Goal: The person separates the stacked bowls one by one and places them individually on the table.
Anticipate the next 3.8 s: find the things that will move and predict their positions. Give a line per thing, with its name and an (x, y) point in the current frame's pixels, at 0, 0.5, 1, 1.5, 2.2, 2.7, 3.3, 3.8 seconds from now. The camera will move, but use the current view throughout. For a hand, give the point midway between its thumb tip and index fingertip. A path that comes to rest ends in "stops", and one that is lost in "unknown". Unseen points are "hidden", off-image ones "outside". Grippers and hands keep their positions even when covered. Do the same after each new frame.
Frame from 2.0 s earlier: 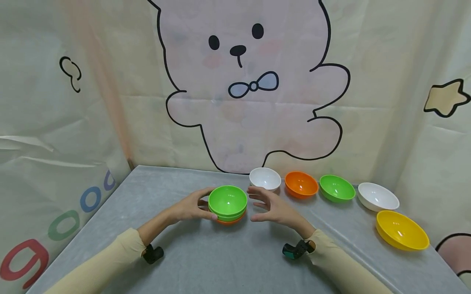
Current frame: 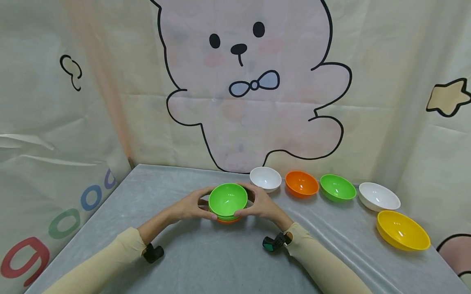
green plastic bowl: (228, 200) (229, 197) (233, 188) (240, 185) (253, 188) (262, 193) (277, 200) (290, 205)
right hand: (236, 200) (237, 197) (242, 188) (249, 185) (261, 188) (272, 193) (287, 201) (302, 206)

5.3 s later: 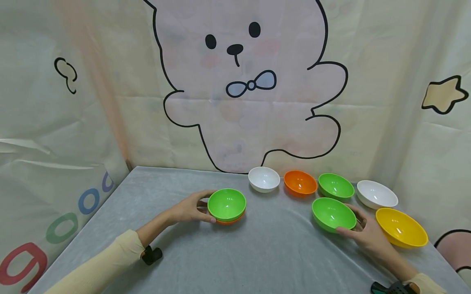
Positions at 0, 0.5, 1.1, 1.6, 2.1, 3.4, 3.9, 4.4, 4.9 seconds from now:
green plastic bowl: (333, 215) (345, 217) stops
right hand: (345, 216) (357, 219) (360, 218) (357, 213) (359, 202) (297, 192) (277, 193) (263, 196) (251, 200)

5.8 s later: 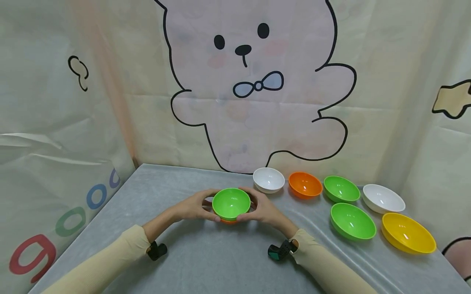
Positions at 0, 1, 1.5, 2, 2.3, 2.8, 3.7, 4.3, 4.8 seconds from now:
green plastic bowl: (231, 204) (232, 203) (232, 201) (237, 190) (240, 190) (251, 191) (265, 201) (275, 207) (289, 212)
right hand: (239, 204) (239, 203) (240, 201) (245, 191) (249, 189) (260, 191) (275, 201) (286, 207) (299, 213)

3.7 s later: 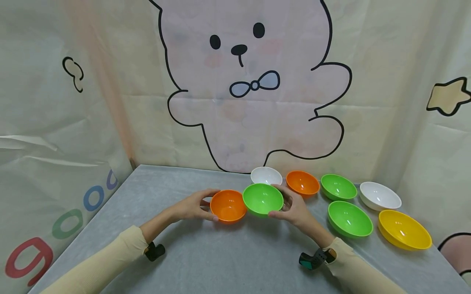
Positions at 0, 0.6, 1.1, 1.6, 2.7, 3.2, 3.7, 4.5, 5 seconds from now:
green plastic bowl: (263, 200) (273, 206) (287, 211) (296, 215) (301, 211) stops
right hand: (273, 200) (283, 206) (297, 212) (307, 215) (310, 212) (311, 212) (310, 207) (309, 206) (308, 210)

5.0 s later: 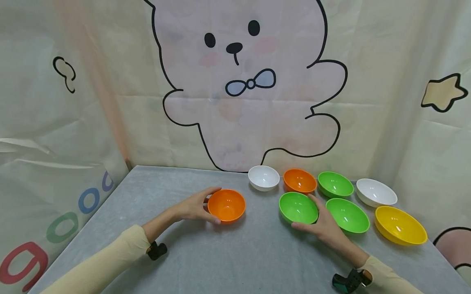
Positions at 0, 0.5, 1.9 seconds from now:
orange plastic bowl: (227, 207) (227, 204) (255, 201)
left hand: (223, 205) (225, 202) (254, 199)

